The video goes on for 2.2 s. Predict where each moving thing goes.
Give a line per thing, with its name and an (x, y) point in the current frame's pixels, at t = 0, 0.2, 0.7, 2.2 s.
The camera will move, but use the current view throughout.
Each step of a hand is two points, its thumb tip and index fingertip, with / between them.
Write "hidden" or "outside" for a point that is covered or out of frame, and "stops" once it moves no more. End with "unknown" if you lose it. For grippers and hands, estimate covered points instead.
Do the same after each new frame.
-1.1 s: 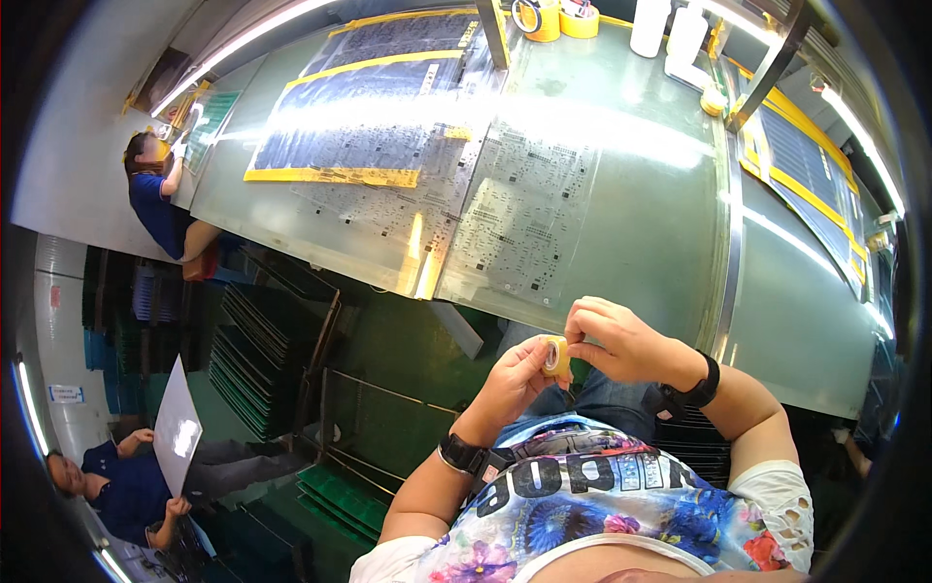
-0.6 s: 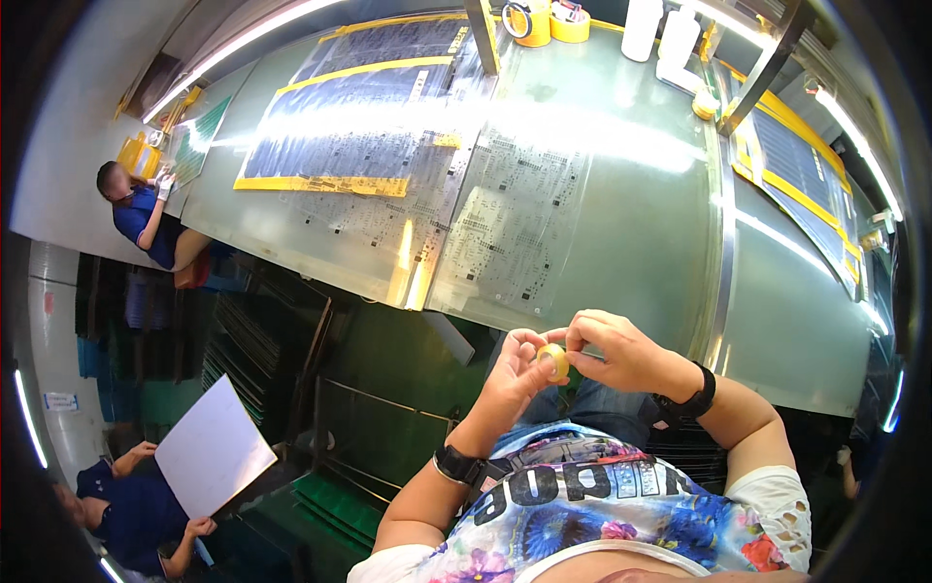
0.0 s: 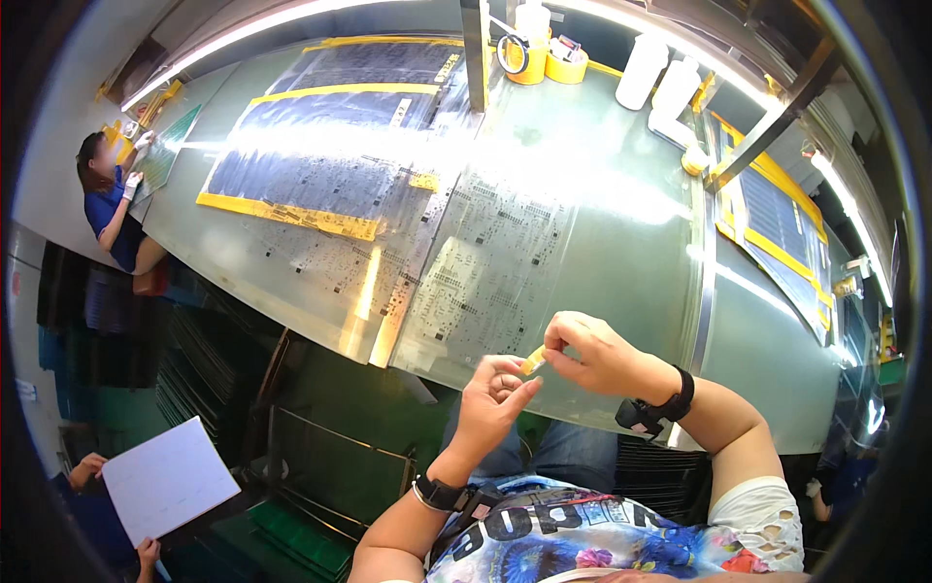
small roll of clear yellowish tape: (533, 360) (532, 356) (516, 424) (503, 405)
left hand: (533, 383)/(519, 373) (546, 378)/(535, 364) (532, 445)/(508, 441) (516, 411)/(507, 420)
right hand: (549, 359)/(558, 351) (549, 347)/(556, 337) (581, 197)/(586, 196) (577, 198)/(578, 184)

